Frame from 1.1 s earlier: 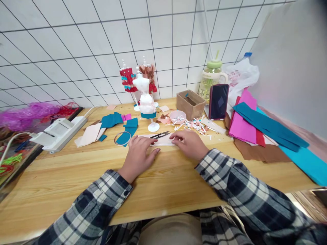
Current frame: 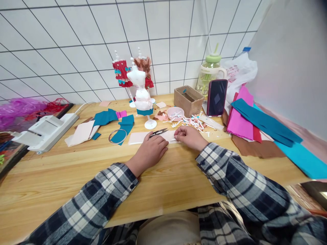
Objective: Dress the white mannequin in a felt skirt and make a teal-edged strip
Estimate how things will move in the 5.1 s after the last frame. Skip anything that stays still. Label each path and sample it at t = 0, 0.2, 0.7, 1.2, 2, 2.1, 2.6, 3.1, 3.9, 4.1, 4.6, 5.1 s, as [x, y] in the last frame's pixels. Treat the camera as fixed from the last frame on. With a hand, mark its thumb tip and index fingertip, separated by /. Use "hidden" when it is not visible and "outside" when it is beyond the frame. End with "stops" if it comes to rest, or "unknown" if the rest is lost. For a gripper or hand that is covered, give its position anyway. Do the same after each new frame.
small black thread snips: [159, 131] [159, 131] [159, 131] [159, 131] [159, 131] [159, 131] [159, 131] [160, 131] [178, 127] [174, 136] [172, 138] [166, 136]
left hand: [167, 148]/[169, 145] [167, 148]/[169, 145] [170, 150]/[173, 143] [170, 151]/[172, 143] [170, 151]/[172, 143] [170, 151]/[172, 143] [167, 148]/[169, 146] [166, 149]/[168, 147] [160, 144]/[161, 145] [159, 142]/[160, 144] [163, 145]/[164, 137] [159, 140]/[159, 141]
right hand: [175, 138]/[175, 137] [176, 138]/[176, 138] [177, 139]/[176, 135] [179, 139]/[179, 136] [181, 140]/[183, 135] [181, 140]/[183, 135] [177, 130]/[175, 127] [165, 131]/[164, 130] [172, 133]/[170, 121] [167, 144]/[163, 136] [163, 141]/[164, 142] [168, 133]/[168, 136]

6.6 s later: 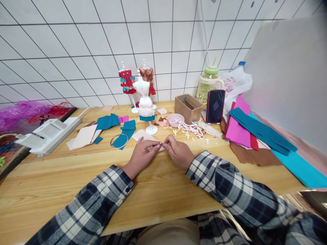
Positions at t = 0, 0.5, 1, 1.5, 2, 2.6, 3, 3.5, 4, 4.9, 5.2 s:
pale pink strip: [150, 138] [149, 138] [157, 144] [170, 155] [168, 149] [165, 150] [164, 154] stops
small black thread snips: [163, 145] [171, 135] [181, 133] [189, 135] stops
left hand: [161, 146]/[161, 146] [160, 146]/[162, 146] [158, 157]/[163, 157] [162, 172]/[169, 170] [156, 143]/[159, 141] [157, 144]/[157, 144] [161, 148]/[161, 149] [162, 149]/[162, 151] [157, 147]/[159, 148] [160, 147]/[161, 149] [162, 148]/[162, 149]
right hand: [164, 144]/[165, 145] [171, 137]/[172, 137] [179, 135]/[180, 134] [166, 146]/[169, 145] [169, 141]/[169, 132] [169, 142]/[168, 135] [164, 148]/[163, 148] [165, 148]/[164, 148] [163, 149]/[158, 148] [164, 147]/[162, 147] [165, 147]/[164, 148]

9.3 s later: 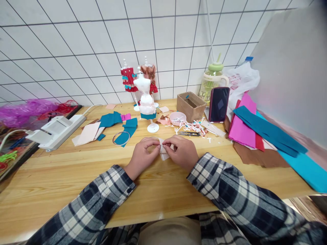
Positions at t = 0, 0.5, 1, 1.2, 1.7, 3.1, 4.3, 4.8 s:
pale pink strip: [163, 150] [163, 151] [170, 154] [170, 157] [157, 144] [154, 140] [162, 147] [163, 146]
white tape backing strip: hidden hidden [171, 138] [177, 132] [174, 127] hidden hidden hidden
left hand: [159, 146]/[161, 146] [162, 147]/[162, 147] [164, 152]/[164, 153] [160, 150]/[160, 151] [147, 145]/[148, 142] [144, 139]/[144, 131] [153, 151]/[151, 148] [105, 138]/[98, 136]
right hand: [165, 146]/[163, 144] [165, 147]/[164, 147] [173, 139]/[173, 139] [181, 131]/[181, 131] [181, 130]/[178, 128] [163, 149]/[159, 145] [173, 152]/[172, 146] [173, 147]/[173, 143]

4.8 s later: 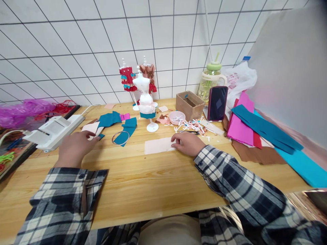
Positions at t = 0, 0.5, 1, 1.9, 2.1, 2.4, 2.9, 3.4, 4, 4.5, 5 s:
pale pink strip: [163, 145] [163, 145] [165, 145] [172, 142] [172, 142] [172, 142] [172, 142] [172, 142] [168, 143] stops
narrow teal strip: [101, 136] [101, 136] [119, 142] [159, 155] [163, 160] [164, 166] [166, 158] [161, 161] [167, 158] [156, 166] [153, 160]
left hand: [105, 137]/[98, 136] [104, 137]/[96, 130] [101, 134]/[97, 135] [159, 150]/[159, 150] [161, 157]/[158, 159] [162, 160]/[158, 161] [159, 163]/[158, 164] [160, 162]/[156, 167] [150, 149]/[152, 149] [152, 152]/[154, 148] [149, 152]/[154, 148]
right hand: [173, 146]/[173, 142] [173, 141]/[170, 140] [172, 142]/[168, 139] [162, 155]/[162, 153] [161, 164]/[165, 158] [164, 161]/[166, 158] [174, 159]/[171, 156] [161, 162]/[161, 158] [163, 156]/[166, 157] [157, 161]/[157, 162] [155, 156]/[155, 157]

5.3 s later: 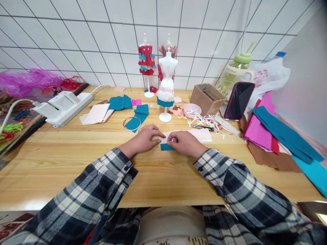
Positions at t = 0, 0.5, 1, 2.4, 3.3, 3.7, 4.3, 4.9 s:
narrow teal strip: [168, 147] [167, 146] [168, 146] [170, 145] [170, 146] [177, 144] [179, 143] [159, 145]
left hand: [161, 141]/[165, 137] [163, 141]/[165, 138] [165, 144]/[165, 138] [161, 145]/[163, 138] [160, 144]/[162, 138] [170, 155]/[179, 144] [167, 156]/[175, 140] [157, 142]/[163, 139]
right hand: [169, 143]/[168, 144] [169, 142]/[169, 143] [169, 142]/[169, 143] [174, 142]/[174, 140] [179, 144]/[179, 141] [179, 142]/[179, 141] [186, 141]/[187, 135] [187, 135]/[185, 131]

